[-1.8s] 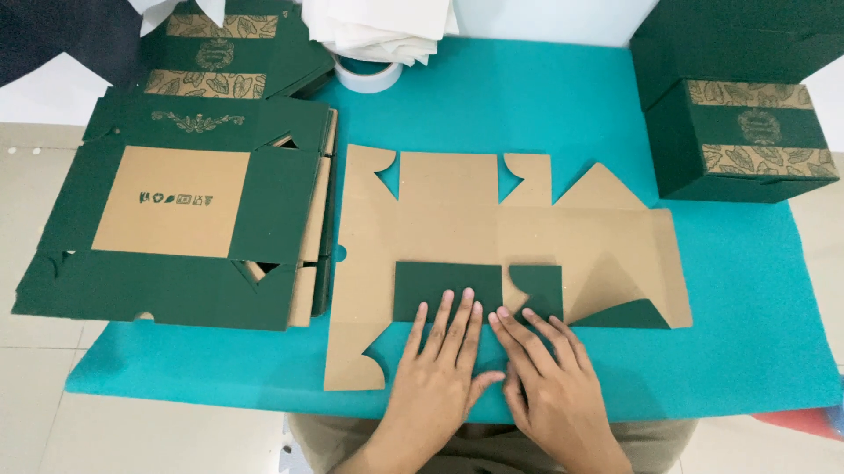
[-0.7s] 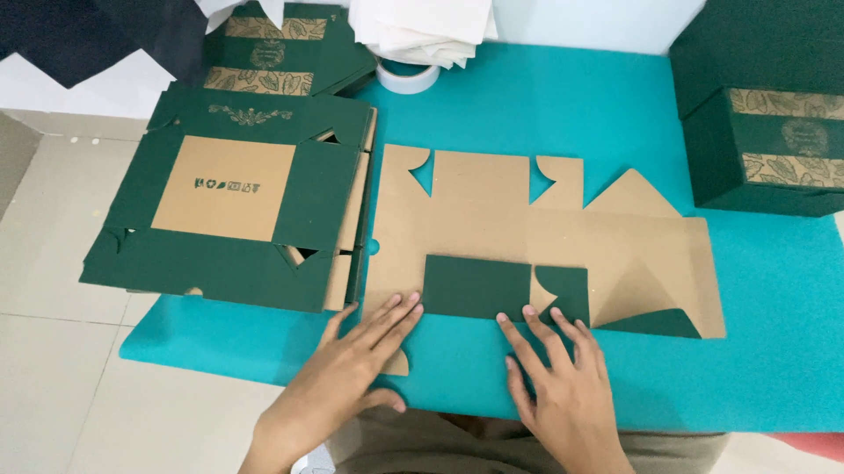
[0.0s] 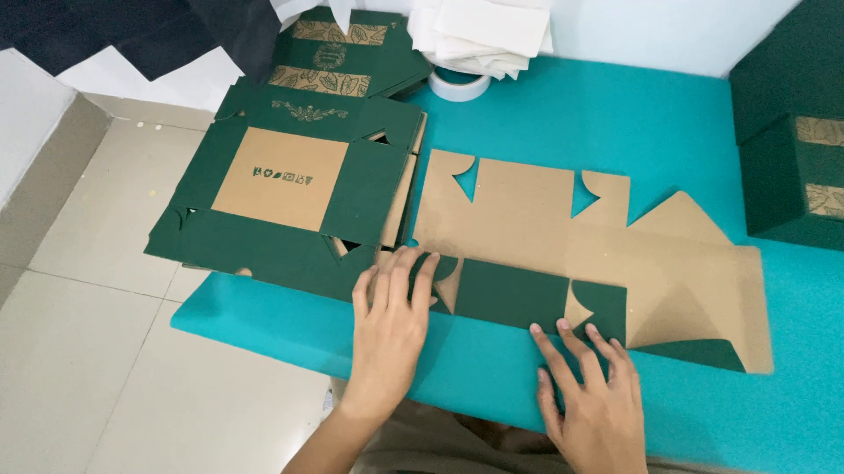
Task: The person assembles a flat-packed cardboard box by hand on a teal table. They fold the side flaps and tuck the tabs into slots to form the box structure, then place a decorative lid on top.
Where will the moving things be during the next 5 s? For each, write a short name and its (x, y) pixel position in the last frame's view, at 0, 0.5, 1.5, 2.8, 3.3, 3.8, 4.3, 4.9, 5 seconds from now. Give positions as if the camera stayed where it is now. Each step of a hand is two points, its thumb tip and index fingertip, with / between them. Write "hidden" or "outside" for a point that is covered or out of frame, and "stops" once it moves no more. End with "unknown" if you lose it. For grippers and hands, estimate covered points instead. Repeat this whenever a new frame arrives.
green and brown cardboard box: (564, 258) (566, 257) (564, 257) (598, 248) (596, 255) (585, 251) (564, 246) (581, 262) (574, 258)
left hand: (418, 287)/(431, 256) (466, 365)/(451, 304) (465, 346)/(415, 300) (492, 146)/(513, 119) (529, 189)/(568, 152) (511, 418)/(508, 406) (374, 239)/(380, 251) (514, 303)/(540, 282) (591, 401)/(589, 318)
right hand: (540, 374)/(536, 329) (542, 374)/(536, 331) (541, 374)/(533, 330) (554, 368)/(571, 366) (561, 350)/(578, 332) (642, 308)/(647, 267) (568, 366)/(567, 317) (568, 370)/(566, 331) (614, 371)/(625, 325)

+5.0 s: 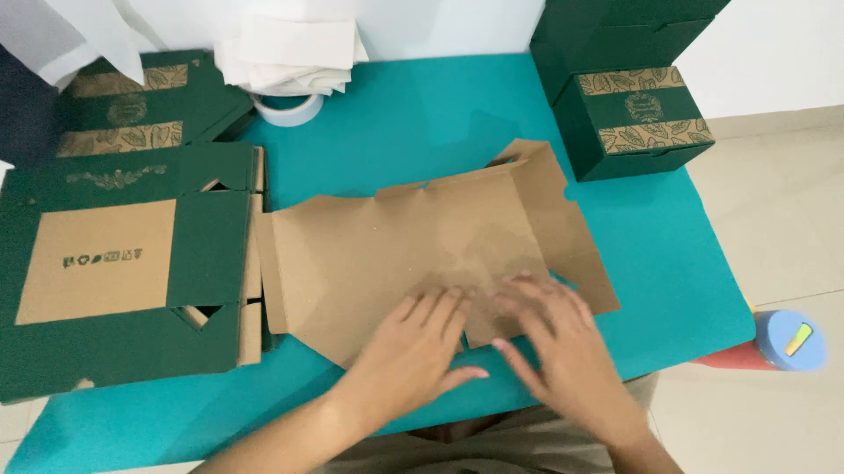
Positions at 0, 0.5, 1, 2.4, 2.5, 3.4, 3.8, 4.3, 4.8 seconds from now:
green and brown cardboard box: (435, 250) (440, 242) (437, 237) (440, 244) (438, 244) (437, 238) (434, 227) stops
left hand: (488, 377)/(465, 300) (508, 342)/(497, 287) (476, 285)/(476, 251) (485, 322)/(500, 304) (484, 323)/(500, 305) (483, 291)/(479, 280) (465, 261)/(464, 231) (463, 261)/(468, 231) (449, 266)/(458, 234)
right hand: (495, 343)/(492, 298) (579, 332)/(573, 259) (594, 251)/(602, 217) (574, 283)/(564, 260) (571, 283)/(562, 261) (583, 275)/(583, 254) (547, 301)/(540, 269) (529, 304)/(526, 269) (506, 314)/(509, 276)

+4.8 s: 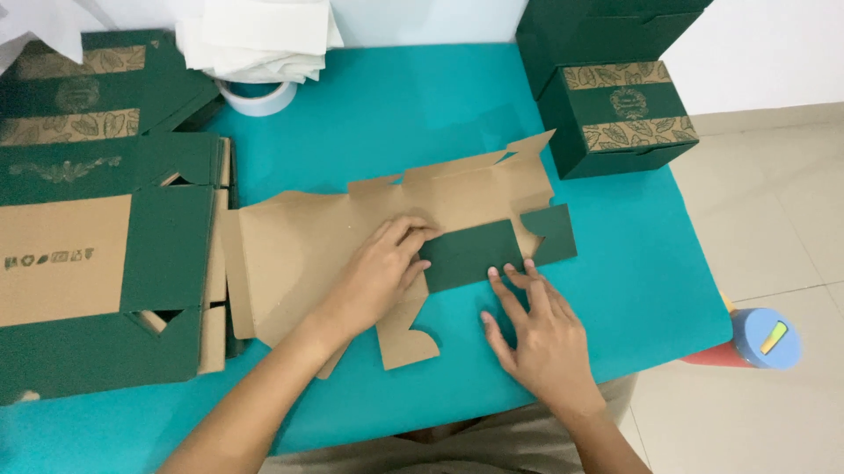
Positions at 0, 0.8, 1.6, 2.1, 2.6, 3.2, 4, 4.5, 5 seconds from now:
green and brown cardboard box: (419, 221) (411, 237) (411, 235) (413, 232) (409, 234) (410, 231) (407, 234) (411, 230) (357, 239)
left hand: (429, 265)/(439, 232) (400, 391)/(407, 299) (381, 289)/(376, 241) (383, 286)/(374, 259) (367, 395)/(357, 312) (321, 320)/(295, 290) (380, 369)/(342, 306) (287, 326)/(276, 301) (192, 368)/(204, 334)
right hand: (487, 316)/(491, 276) (457, 330)/(453, 288) (451, 323)/(435, 291) (444, 330)/(419, 299) (423, 342)/(390, 303) (415, 344)/(366, 308) (409, 337)/(367, 302) (414, 336)/(368, 301) (358, 354)/(317, 324)

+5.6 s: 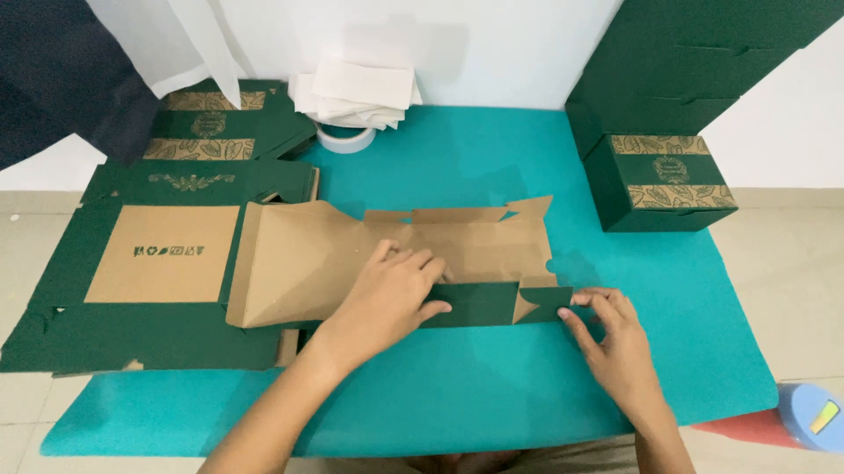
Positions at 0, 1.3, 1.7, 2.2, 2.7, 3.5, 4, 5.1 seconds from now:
green and brown cardboard box: (419, 261) (409, 260) (410, 262) (415, 261) (421, 262) (431, 258) (435, 256) (450, 248)
left hand: (448, 308)/(440, 283) (448, 335)/(446, 309) (449, 338)/(448, 310) (354, 317)/(364, 290) (372, 331)/(374, 342) (429, 318)/(429, 315) (437, 317)/(451, 313) (432, 292)/(445, 302)
right hand: (565, 316)/(573, 305) (508, 303)/(509, 291) (495, 317)/(500, 316) (502, 320)/(487, 303) (502, 312)/(493, 300) (499, 319)/(491, 305) (498, 318)/(491, 307) (510, 309)/(494, 304)

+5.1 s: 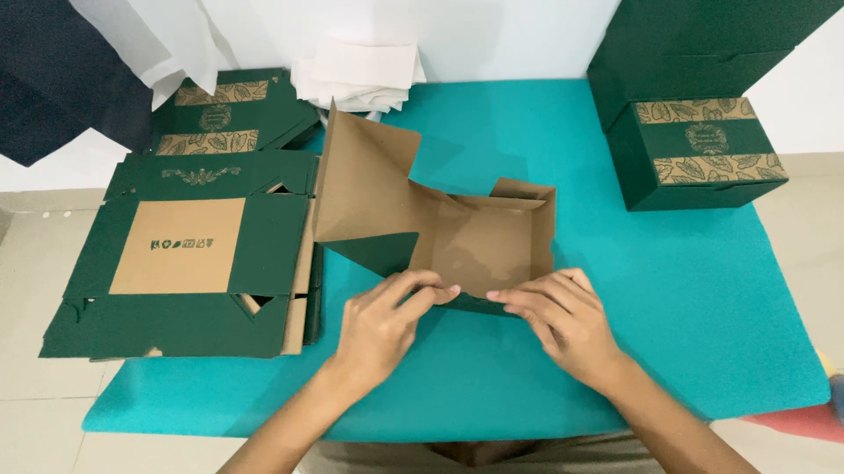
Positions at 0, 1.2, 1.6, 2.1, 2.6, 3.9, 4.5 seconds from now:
green and brown cardboard box: (446, 237) (479, 243) (464, 235) (469, 230) (461, 199) (467, 206) (478, 212)
left hand: (426, 283)/(439, 293) (428, 275)/(441, 275) (380, 209)/(420, 204) (482, 360)/(459, 277) (429, 299)/(420, 281) (435, 298)/(429, 281) (462, 323)/(448, 300)
right hand: (511, 300)/(492, 295) (570, 252)/(559, 221) (515, 343)/(507, 290) (482, 350)/(485, 289) (497, 258)/(491, 218) (510, 268)/(513, 263) (516, 273)/(498, 276)

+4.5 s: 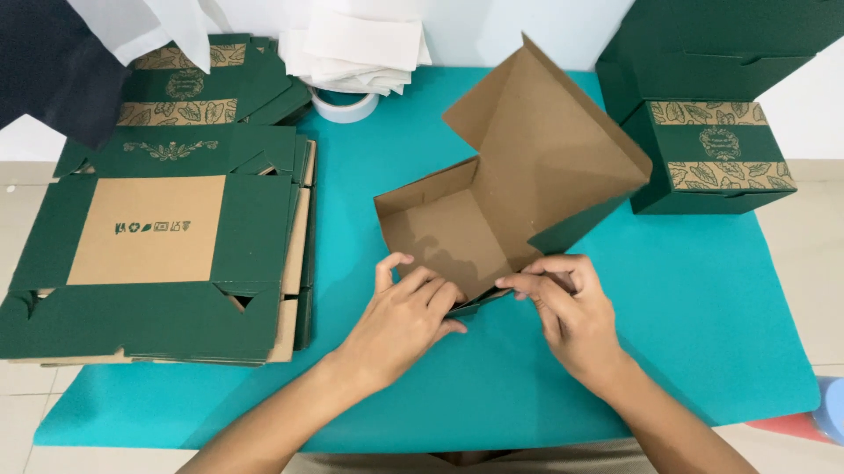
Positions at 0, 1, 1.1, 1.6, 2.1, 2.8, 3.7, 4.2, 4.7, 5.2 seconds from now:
green and brown cardboard box: (488, 211) (481, 222) (482, 221) (491, 219) (486, 221) (487, 222) (482, 224) (467, 260) (472, 274) (483, 289)
left hand: (464, 327)/(451, 303) (465, 316)/(450, 309) (461, 317)/(447, 308) (443, 306)/(429, 315) (441, 307)/(431, 314) (457, 321)/(447, 320) (480, 332)/(457, 330) (376, 272)/(351, 254) (402, 282)/(373, 240) (378, 238)/(398, 187)
right hand: (527, 279)/(508, 281) (502, 308)/(492, 290) (500, 305)/(494, 291) (502, 304)/(505, 296) (500, 313)/(504, 304) (506, 299)/(495, 300) (485, 317)/(485, 311) (525, 285)/(533, 283) (536, 276)/(552, 278) (563, 249)/(582, 171)

